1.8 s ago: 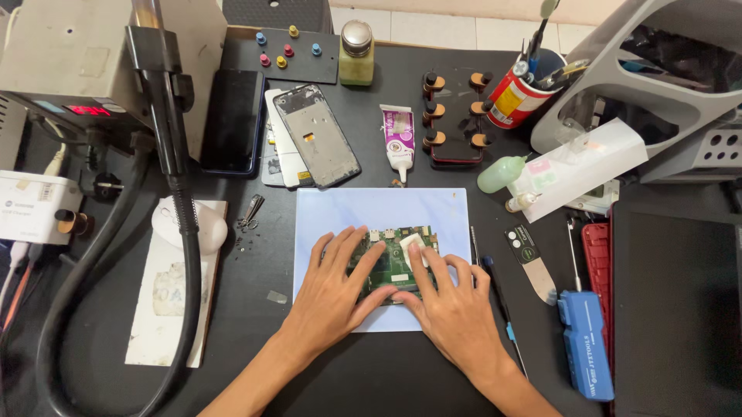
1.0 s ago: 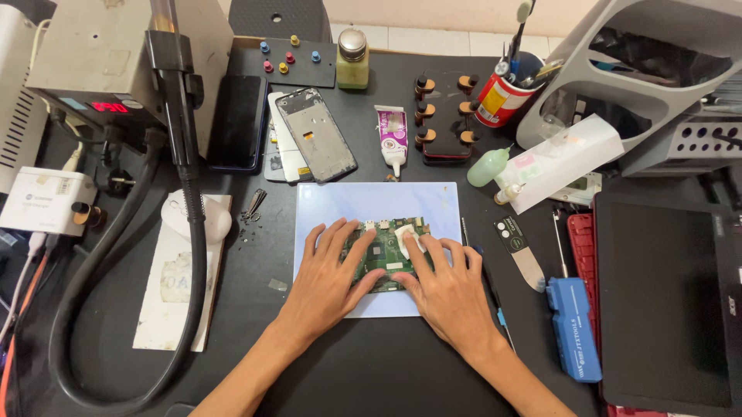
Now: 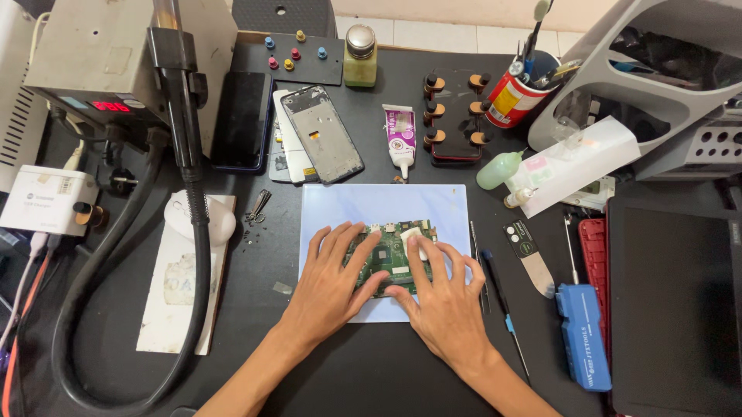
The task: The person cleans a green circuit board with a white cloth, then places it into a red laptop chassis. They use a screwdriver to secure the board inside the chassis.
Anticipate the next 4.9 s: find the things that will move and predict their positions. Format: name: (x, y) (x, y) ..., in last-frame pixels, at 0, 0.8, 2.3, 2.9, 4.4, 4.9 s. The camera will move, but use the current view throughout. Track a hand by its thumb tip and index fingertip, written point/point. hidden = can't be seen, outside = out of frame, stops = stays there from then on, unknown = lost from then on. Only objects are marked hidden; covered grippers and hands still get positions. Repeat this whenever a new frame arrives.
pale green squeeze bottle: (499, 170) (499, 170) (499, 170) (499, 170) (499, 170) (478, 237)
left hand: (383, 277)/(376, 234) (385, 282)/(376, 234) (386, 282)/(376, 237) (386, 281)/(376, 236) (389, 280)/(379, 240) (401, 291)/(394, 250)
right hand: (389, 291)/(414, 243) (435, 252)/(434, 241) (424, 256)/(423, 242) (406, 275)/(410, 249) (483, 185)/(528, 151) (465, 252)/(479, 214)

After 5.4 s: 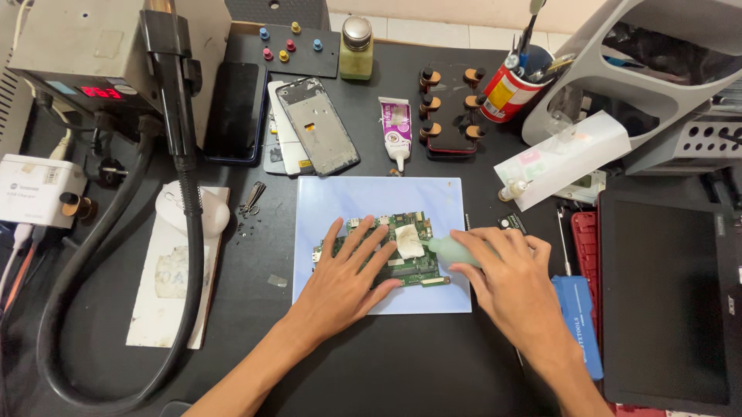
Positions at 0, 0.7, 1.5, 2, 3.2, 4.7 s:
pale green squeeze bottle: (454, 251) (448, 251) (503, 205) (483, 164) stops
left hand: (398, 285)/(391, 245) (398, 286)/(391, 246) (398, 287)/(392, 248) (396, 288)/(390, 249) (375, 266)/(368, 228) (375, 269)/(369, 231)
right hand: (455, 269)/(456, 235) (451, 270)/(451, 238) (496, 211)/(506, 175) (477, 173)/(511, 137) (414, 236)/(409, 221) (384, 280)/(406, 232)

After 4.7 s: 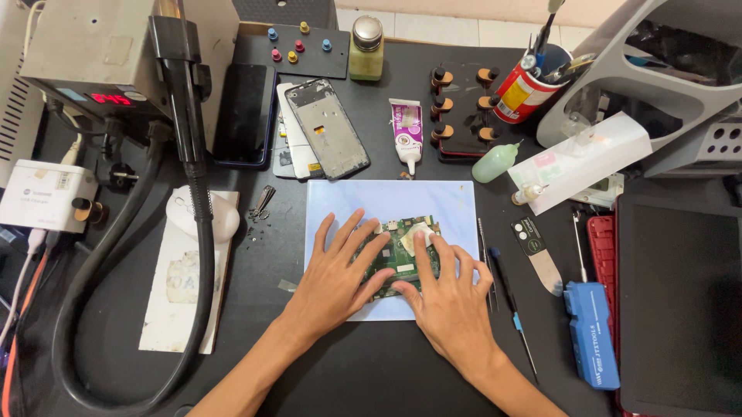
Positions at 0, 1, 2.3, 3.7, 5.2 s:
left hand: (389, 276)/(382, 237) (383, 263)/(382, 231) (390, 285)/(364, 212) (395, 304)/(387, 229) (397, 301)/(389, 229)
right hand: (398, 286)/(421, 237) (390, 280)/(422, 239) (429, 266)/(426, 236) (403, 290)/(417, 244) (404, 283)/(412, 243)

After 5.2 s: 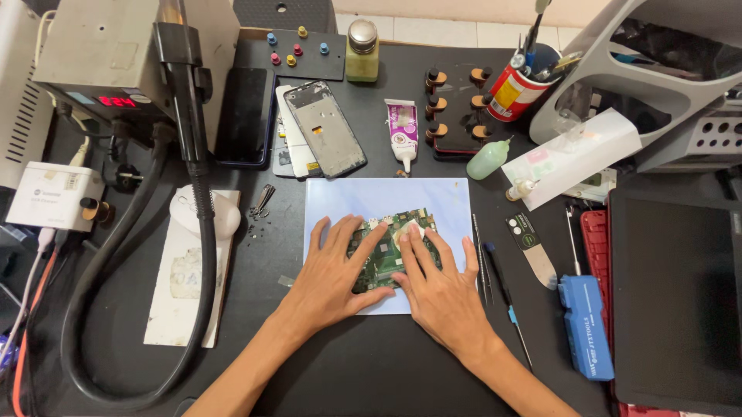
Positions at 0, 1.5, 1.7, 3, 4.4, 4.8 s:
small white cloth: (407, 235) (405, 236) (407, 234) (409, 236) (403, 237) (430, 235)
right hand: (398, 277)/(406, 238) (394, 277)/(413, 229) (399, 280)/(411, 231) (403, 282)/(414, 233) (392, 253)/(407, 233) (426, 237)/(431, 230)

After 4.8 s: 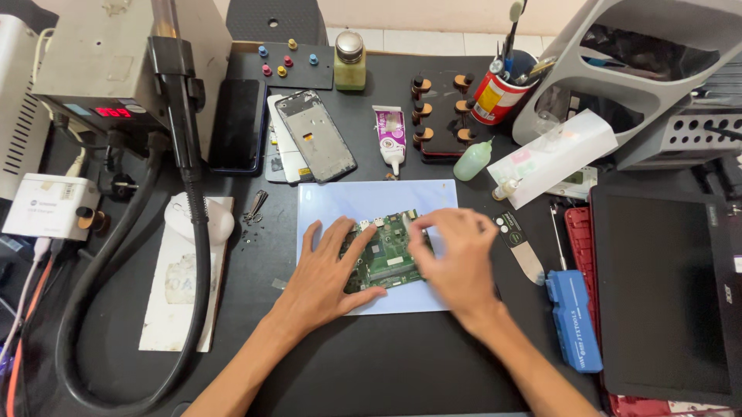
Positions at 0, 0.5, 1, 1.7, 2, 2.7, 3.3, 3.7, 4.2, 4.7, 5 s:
small white cloth: (419, 235) (433, 223) (412, 237) (414, 239) (414, 241) (413, 237) (455, 203) (440, 222) (402, 230) (398, 231) (405, 235)
right hand: (415, 236)/(420, 230) (447, 226)/(450, 222) (411, 269)/(413, 242) (411, 264)/(418, 240) (413, 261)/(419, 242) (410, 252)/(418, 237) (465, 207)/(464, 204) (451, 224)/(447, 221) (397, 273)/(403, 232) (401, 242)/(403, 234) (397, 257)/(410, 240)

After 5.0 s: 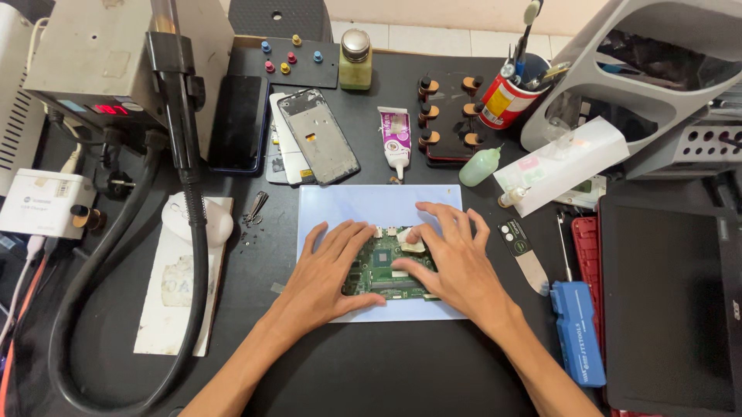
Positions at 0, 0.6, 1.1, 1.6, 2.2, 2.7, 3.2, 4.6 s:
right hand: (402, 262)/(415, 245) (399, 276)/(416, 243) (397, 290)/(408, 255) (402, 289)/(410, 250) (398, 290)/(408, 250) (421, 283)/(434, 271) (432, 261)/(433, 253) (402, 288)/(421, 241)

